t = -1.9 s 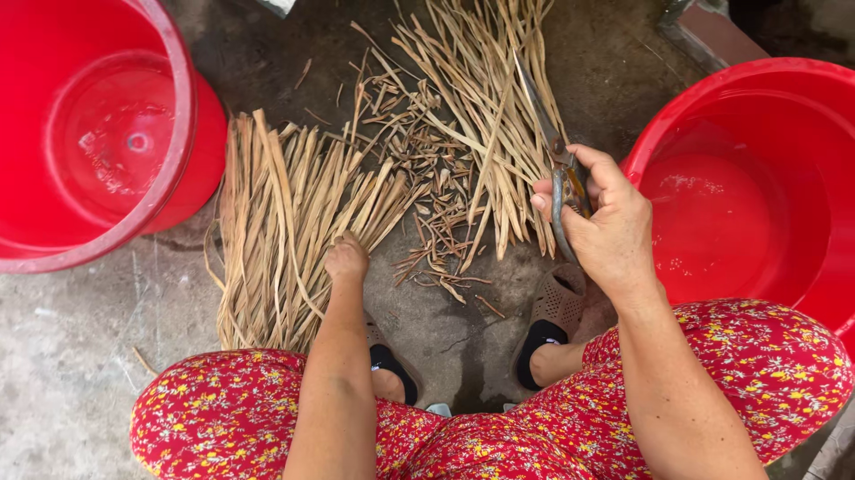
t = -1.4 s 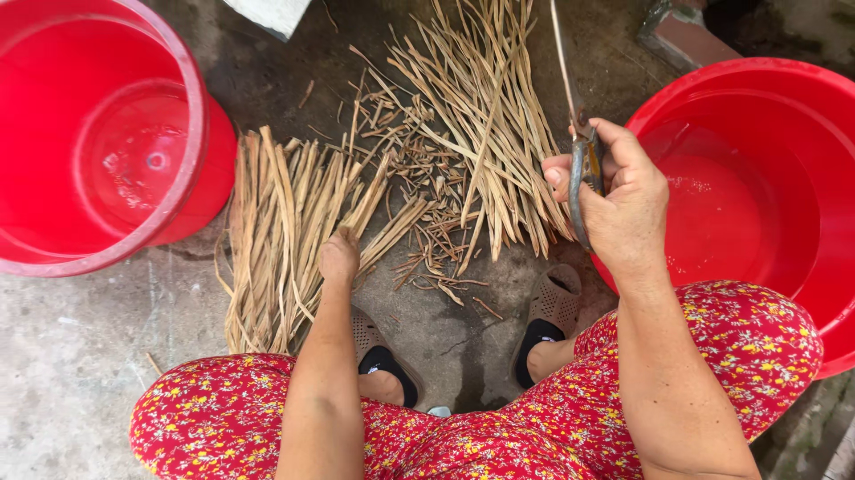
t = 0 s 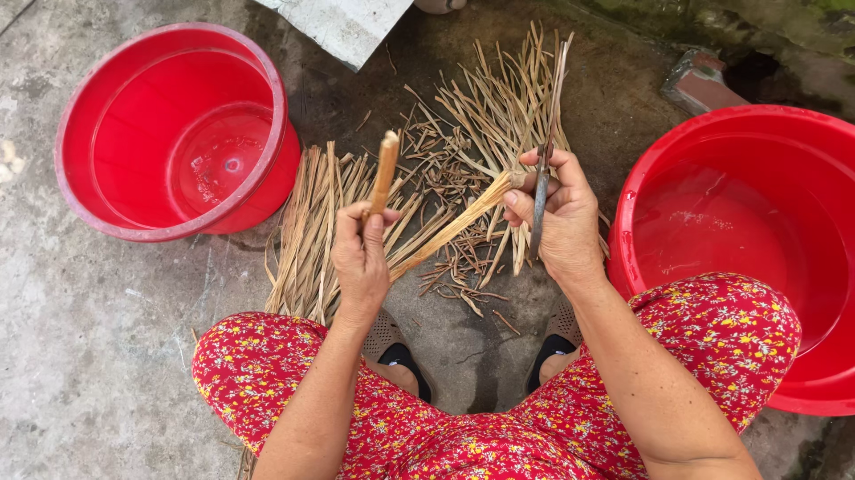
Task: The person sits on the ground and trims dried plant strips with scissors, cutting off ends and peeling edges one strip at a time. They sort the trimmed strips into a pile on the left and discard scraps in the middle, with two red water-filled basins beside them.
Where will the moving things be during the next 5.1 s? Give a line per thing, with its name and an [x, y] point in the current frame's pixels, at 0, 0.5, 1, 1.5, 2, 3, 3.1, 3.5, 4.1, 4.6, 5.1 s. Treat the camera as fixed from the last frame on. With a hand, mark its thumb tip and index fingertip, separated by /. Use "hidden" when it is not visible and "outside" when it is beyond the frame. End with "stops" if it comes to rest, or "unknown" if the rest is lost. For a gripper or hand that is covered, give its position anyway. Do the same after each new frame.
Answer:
metal scissors: [545, 157] [523, 175] [511, 195] [472, 218] [448, 233] [451, 238] [451, 238] [448, 238] [461, 228] [605, 201] [670, 289]
dried plant strip with a wide end: [425, 251] [447, 242] [431, 241] [404, 228] [422, 235] [422, 264] [421, 266] [425, 276] [441, 254] [492, 266] [453, 317]
left hand: [376, 215]/[376, 208] [439, 227]/[429, 200] [435, 226]/[443, 209] [403, 216]/[403, 199] [423, 222]/[414, 219] [418, 219]/[416, 220] [419, 220]/[416, 221] [419, 222]/[419, 221] [435, 230]/[437, 226] [417, 233]/[443, 234] [351, 233]/[367, 224]
right hand: [508, 196]/[528, 160] [493, 214]/[510, 173] [484, 233]/[497, 185] [453, 266]/[473, 203] [429, 282]/[455, 215] [431, 288]/[451, 221] [431, 289]/[453, 220] [434, 282]/[444, 235] [442, 263]/[446, 224] [566, 252]/[569, 213] [701, 350]/[638, 343]

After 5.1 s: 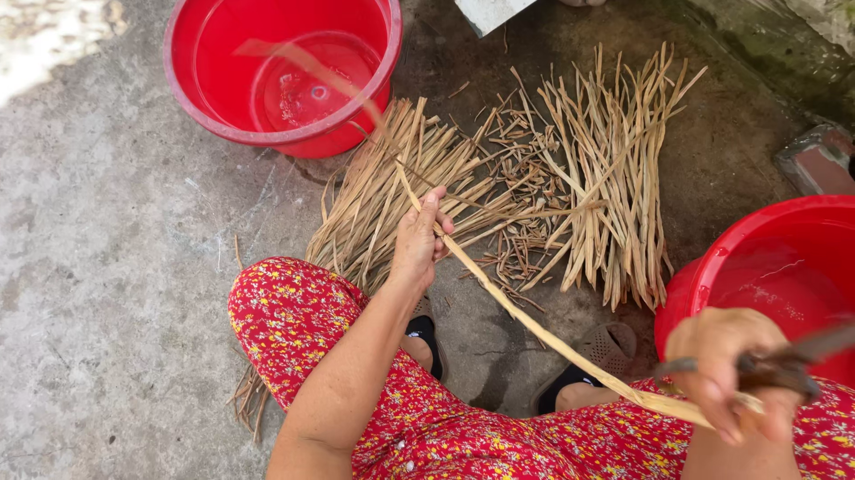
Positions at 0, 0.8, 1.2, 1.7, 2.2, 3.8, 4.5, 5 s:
metal scissors: [782, 365] [556, 255] [525, 262] [528, 257] [527, 232] [699, 224] hidden hidden
dried plant strip with a wide end: [514, 313] [434, 319] [412, 327] [406, 309] [403, 322] [658, 202] hidden hidden
left hand: [428, 197]/[444, 193] [342, 183]/[346, 162] [340, 191]/[358, 172] [418, 248]/[437, 242] [425, 286]/[442, 293] [482, 175]/[484, 163] unknown
right hand: [795, 437]/[724, 406] [545, 289]/[545, 249] [520, 295]/[515, 255] [517, 292]/[509, 248] [521, 260]/[511, 246] [670, 228]/[692, 222] [654, 235]/[697, 193] [683, 220]/[729, 200]

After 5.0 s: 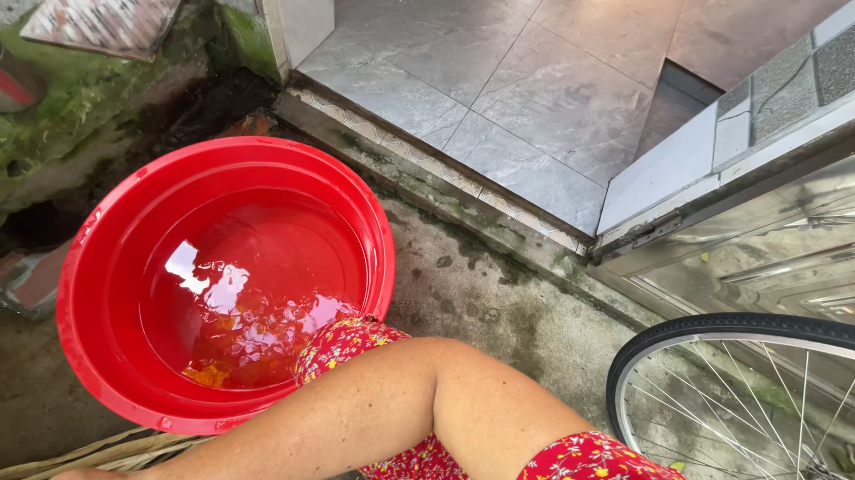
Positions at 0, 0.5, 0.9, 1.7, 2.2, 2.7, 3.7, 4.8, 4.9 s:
right hand: outside/[34, 459] outside outside outside outside outside outside outside outside

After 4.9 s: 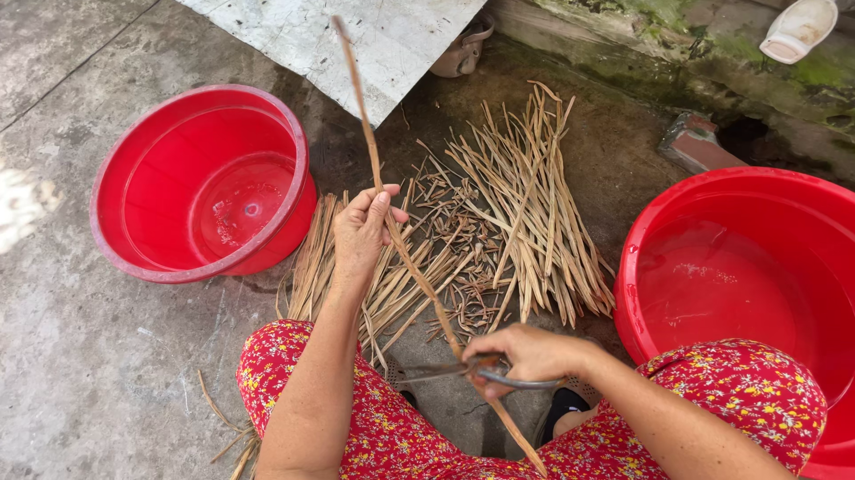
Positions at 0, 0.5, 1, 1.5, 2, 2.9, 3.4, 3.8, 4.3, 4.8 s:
metal scissors: [474, 369] [529, 231] [492, 228] [454, 285] [590, 181] [609, 201] [596, 197] [537, 200] [503, 241] [501, 256]
brownish dried plant strip: [421, 280] [414, 295] [402, 328] [362, 240] hidden hidden hidden hidden hidden hidden
thin tan dried plant strip: hidden hidden hidden hidden hidden [428, 311] [404, 308] [449, 252] [476, 292] [453, 305]
left hand: [384, 194]/[398, 190] [426, 246]/[437, 246] [407, 264]/[418, 268] [309, 213]/[324, 201] [372, 246]/[374, 241] [442, 343]/[429, 322] [420, 313]/[414, 314] [428, 289]/[429, 278] [449, 281]/[452, 263] [444, 269]/[442, 258]
right hand: [488, 395]/[468, 368] [505, 250]/[512, 218] [480, 263]/[483, 244] [458, 321]/[458, 292] [572, 205]/[591, 182] [589, 227]/[609, 193] [574, 221]/[597, 188] [520, 224]/[536, 202] [485, 267]/[493, 239] [479, 291]/[482, 250]

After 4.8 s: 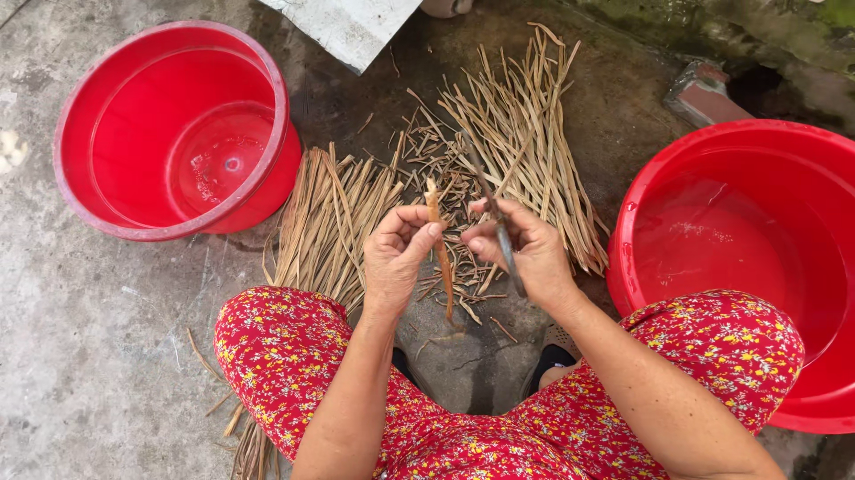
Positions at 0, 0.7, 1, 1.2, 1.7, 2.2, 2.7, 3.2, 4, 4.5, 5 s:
metal scissors: [496, 213] [466, 228] [464, 228] [464, 226] [491, 225] [443, 288] [487, 239] [512, 202] [444, 272] [583, 161] [635, 171]
thin tan dried plant strip: [444, 264] [449, 288] [448, 294] [446, 298] [473, 287] [413, 227] [394, 199] [460, 222] [349, 208] [537, 148] hidden
left hand: [435, 227]/[432, 215] [437, 226]/[441, 215] [436, 226]/[441, 218] [432, 223]/[437, 212] [463, 331]/[469, 320] [411, 212]/[420, 200] [403, 216]/[409, 205] [443, 267]/[449, 266] [350, 211]/[362, 202] [372, 217]/[375, 207] [449, 240]/[442, 227]
right hand: [471, 250]/[475, 207] [449, 274]/[468, 215] [449, 271]/[465, 226] [453, 262]/[462, 236] [469, 246]/[468, 233] [449, 309]/[448, 283] [472, 275]/[481, 230] [498, 237]/[514, 202] [436, 302]/[441, 276] [562, 180]/[581, 155] [590, 194]/[617, 170]

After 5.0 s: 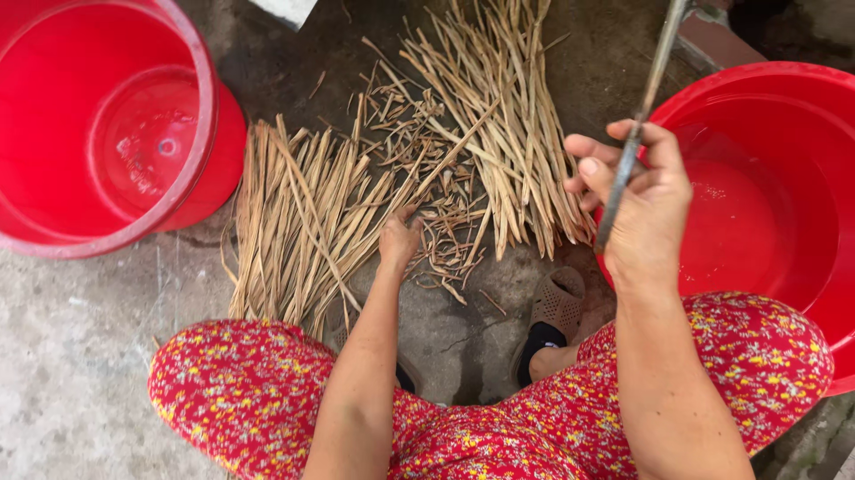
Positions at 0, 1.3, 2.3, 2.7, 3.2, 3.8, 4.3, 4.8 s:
metal scissors: [636, 133] [635, 151] [450, 204] [439, 250] [423, 264] [456, 225] [450, 228] [447, 217]
long tan dried plant strip: [407, 207] [334, 255] [436, 201] [360, 233] [347, 291] [388, 322] [416, 331] [422, 331]
left hand: [425, 210]/[416, 195] [335, 246]/[327, 236] [472, 285]/[482, 279] [297, 194]/[307, 165] [321, 191]/[327, 159] [400, 212]/[403, 194] [427, 222]/[428, 223] [424, 217]/[423, 224]
right hand: [583, 164]/[613, 132] [590, 176]/[611, 152] [438, 230]/[447, 206] [427, 275]/[424, 251] [419, 293]/[419, 273] [436, 272]/[452, 200] [428, 278]/[448, 208] [431, 267]/[442, 226]

